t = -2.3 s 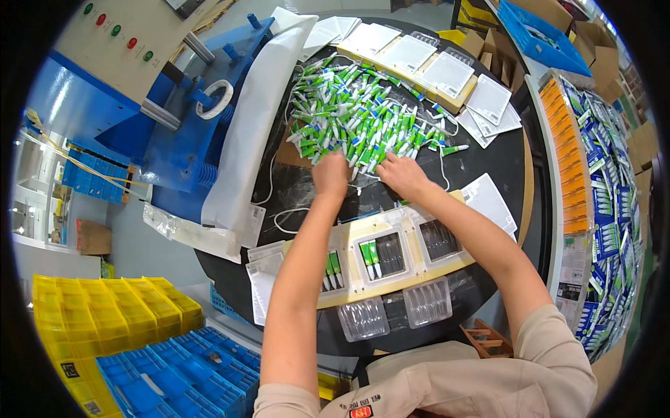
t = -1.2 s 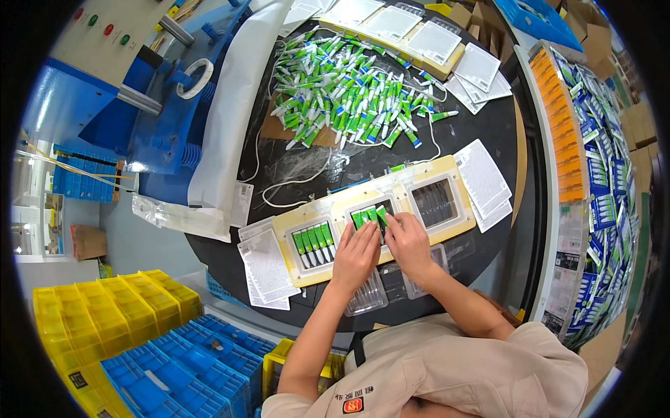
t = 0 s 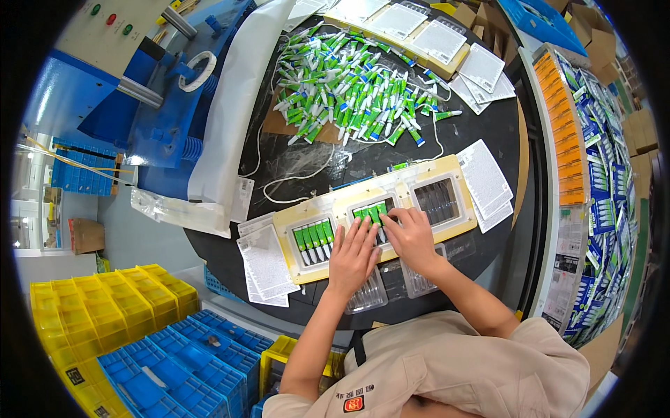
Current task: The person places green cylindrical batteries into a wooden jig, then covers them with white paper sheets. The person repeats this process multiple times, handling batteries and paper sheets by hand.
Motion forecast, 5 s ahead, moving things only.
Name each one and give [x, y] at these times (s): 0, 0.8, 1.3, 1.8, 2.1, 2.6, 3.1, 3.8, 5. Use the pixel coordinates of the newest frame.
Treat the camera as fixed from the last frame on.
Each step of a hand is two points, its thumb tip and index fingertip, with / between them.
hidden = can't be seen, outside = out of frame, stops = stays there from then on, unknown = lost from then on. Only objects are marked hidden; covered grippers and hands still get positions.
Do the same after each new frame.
green and white tube: hidden hidden hidden [398, 174] [390, 215] [388, 210] [393, 212] stops
green and white tube: hidden hidden hidden hidden hidden hidden [412, 131] [437, 202] [434, 194]
left hand: [377, 248]/[372, 226] [380, 251]/[375, 227] [382, 253]/[380, 225] [391, 252]/[389, 224] [389, 249]/[385, 221] [387, 251]/[384, 223] [395, 254]/[395, 224] [388, 252]/[381, 220] [393, 176]/[390, 164]
right hand: [388, 229]/[383, 215] [389, 230]/[387, 215] [411, 162]/[406, 154] [411, 181]/[406, 166] [394, 220]/[394, 209] [389, 221]/[386, 206] [407, 141]/[415, 136] [444, 216]/[436, 207] [438, 181]/[447, 162]

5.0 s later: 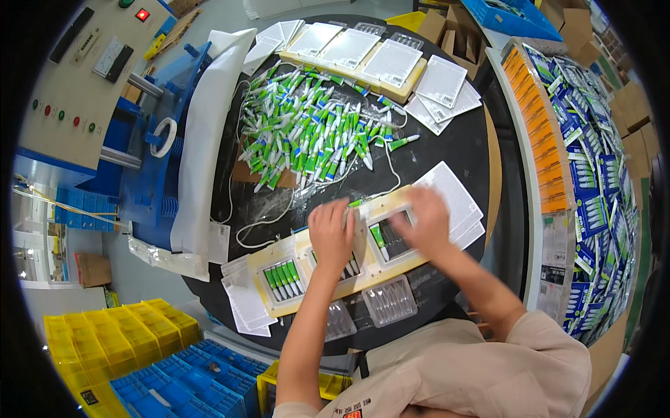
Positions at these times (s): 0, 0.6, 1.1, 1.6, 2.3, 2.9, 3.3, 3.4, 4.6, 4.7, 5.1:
green and white tube: hidden [387, 218] [385, 232] stops
green and white tube: hidden [417, 209] [393, 228] stops
green and white tube: hidden [367, 149] [367, 149] [367, 149] [405, 223] [398, 226] stops
green and white tube: hidden hidden hidden hidden hidden hidden [386, 116] [382, 118] [409, 222] stops
left hand: [350, 213]/[346, 202] [383, 233]/[388, 222] [384, 256]/[390, 245] [390, 259]/[390, 239] [397, 266]/[394, 237] [396, 266]/[394, 237] [404, 271]/[404, 244] [408, 276]/[409, 252] [391, 298]/[388, 283] [390, 298]/[388, 283] [371, 301]/[367, 286]
right hand: [394, 214]/[401, 195] [429, 220]/[426, 207] [400, 244]/[399, 233] [380, 167]/[382, 161] [409, 240]/[409, 228] [405, 248]/[403, 237] [385, 119]/[397, 124] [379, 118]/[393, 116] [414, 244]/[412, 236] [410, 245]/[408, 236] [411, 236]/[407, 222]

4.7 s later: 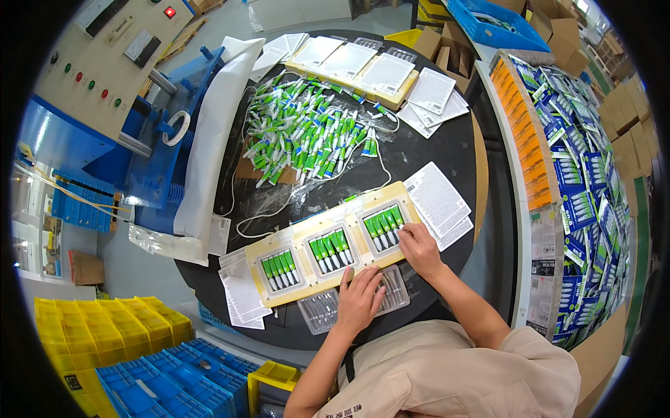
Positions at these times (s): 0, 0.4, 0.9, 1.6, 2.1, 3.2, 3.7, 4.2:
white printed paper card: [437, 198] [437, 198] [434, 201] [334, 258] [333, 257] [333, 240] stops
white printed paper card: [242, 292] [242, 292] [245, 292] [228, 285] [277, 272] stops
white printed paper card: hidden hidden hidden [440, 215] [440, 215] [413, 222] [389, 222] [389, 223]
left hand: [382, 290]/[380, 274] [364, 293]/[360, 277] [266, 311]/[239, 285] [245, 315]/[234, 295] [298, 298]/[303, 278] [359, 281]/[364, 257] [351, 245]/[339, 219] [350, 247]/[342, 219]
right hand: [402, 239]/[400, 230] [402, 230]/[398, 217] [453, 218]/[441, 204] [359, 278]/[349, 263] [362, 288]/[348, 263] [414, 257]/[407, 237] [384, 269]/[375, 239] [395, 276]/[373, 244]

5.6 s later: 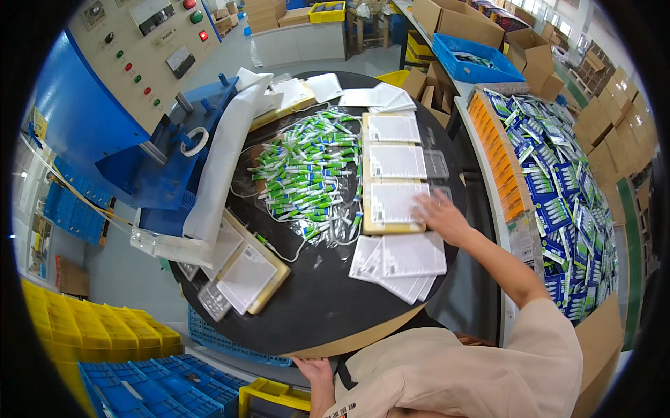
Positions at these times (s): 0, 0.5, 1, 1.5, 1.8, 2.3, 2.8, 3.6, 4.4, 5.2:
white-backed blister pack: [398, 204] [368, 235] [388, 217] [387, 197] [509, 157] hidden hidden hidden hidden hidden
white-backed blister pack: [397, 162] [397, 162] [410, 215] [398, 199] [519, 165] hidden hidden hidden hidden hidden
clear plastic blister tray: hidden hidden hidden hidden hidden [320, 316] [318, 317] [288, 278] stops
clear plastic blister tray: hidden hidden hidden hidden hidden [360, 296] [353, 292] [366, 299] [364, 296] [334, 256]
clear plastic blister tray: hidden hidden hidden hidden hidden hidden hidden hidden [369, 296] [336, 256]
left hand: [289, 357]/[301, 346] [216, 327]/[227, 319] [223, 332]/[222, 332] [255, 331]/[256, 330] [236, 329]/[243, 323] [328, 342]/[322, 331] [318, 334]/[315, 331] [295, 298]/[298, 291] [363, 331]/[364, 318] [346, 322]/[337, 313]
right hand: [431, 225]/[418, 212] [388, 266]/[371, 249] [414, 245]/[406, 226] [421, 221]/[420, 207] [532, 179]/[528, 173] [377, 322]/[369, 308] [364, 315]/[362, 309] [372, 319]/[373, 316] [381, 293]/[380, 292] [343, 279]/[341, 271]

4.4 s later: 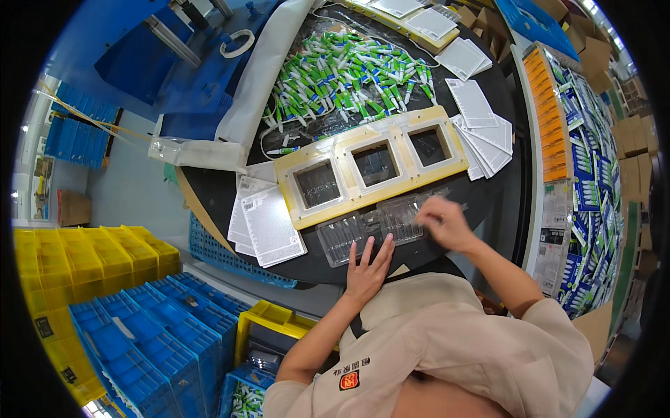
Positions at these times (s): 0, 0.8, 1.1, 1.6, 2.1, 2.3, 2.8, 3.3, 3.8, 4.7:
clear plastic blister tray: [403, 218] [371, 167] [369, 166] [374, 161] stops
clear plastic blister tray: [405, 219] [372, 168] [371, 166] [426, 147] stops
green and white tube: hidden hidden hidden hidden hidden [293, 119] [277, 143] [298, 181] [297, 181] [293, 175]
green and white tube: hidden hidden hidden hidden hidden [372, 94] [301, 117] [299, 171] stops
green and white tube: hidden hidden hidden hidden hidden hidden [286, 152] [286, 152] [286, 152] [304, 167]
green and white tube: hidden hidden hidden hidden hidden hidden hidden [325, 138] [325, 138] [332, 159]
left hand: [388, 259]/[393, 245] [373, 246]/[365, 234] [392, 214]/[388, 188] [389, 195]/[376, 169] [348, 160]/[338, 152] [302, 126]/[292, 133] [294, 166]/[291, 173] [314, 198]/[307, 209] [313, 202]/[307, 209] [299, 186]/[295, 180]
right hand: [420, 219]/[419, 217] [376, 195]/[374, 186] [371, 183]/[371, 179] [424, 169]/[426, 164] [428, 159]/[429, 151] [365, 116]/[366, 111] [332, 134]/[328, 128] [325, 194]/[322, 185] [318, 200]/[317, 187] [348, 166]/[341, 155]

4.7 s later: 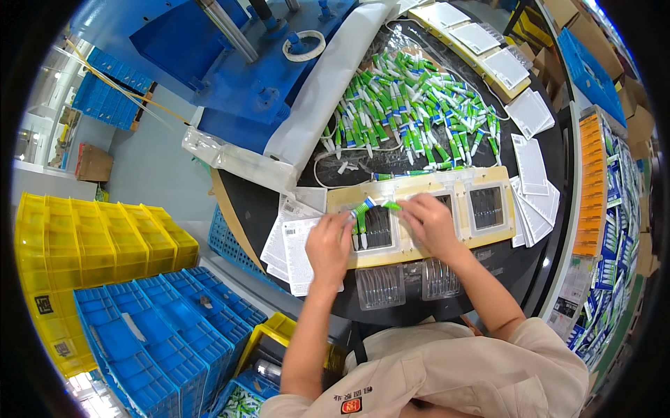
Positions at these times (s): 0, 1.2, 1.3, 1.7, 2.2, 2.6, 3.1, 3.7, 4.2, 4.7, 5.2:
green and white tube: [361, 208] [370, 221] stops
green and white tube: [393, 206] [378, 219] stops
green and white tube: hidden [379, 127] [383, 129] [387, 214] [385, 216] [387, 216] [383, 215] [391, 220] stops
green and white tube: hidden hidden hidden hidden hidden hidden hidden [363, 147] [401, 211] [406, 212] [407, 218]
green and white tube: hidden hidden hidden hidden hidden hidden hidden [405, 141] [438, 203] [414, 211] [416, 218]
left hand: [349, 223]/[346, 216] [385, 255]/[382, 229] [386, 256]/[382, 229] [385, 257]/[377, 227] [382, 254]/[376, 227] [383, 253]/[375, 227] [385, 255]/[374, 224] [369, 153]/[357, 153] [408, 226]/[398, 231] [416, 229]/[406, 237] [388, 130]/[380, 126]
right hand: [404, 213]/[400, 201] [375, 128]/[384, 127] [385, 141]/[391, 137] [400, 237]/[392, 225] [393, 241]/[387, 231] [397, 242]/[391, 235] [388, 239]/[384, 224] [406, 153]/[411, 155] [453, 217]/[452, 205] [429, 232]/[425, 219] [400, 145]/[407, 139]

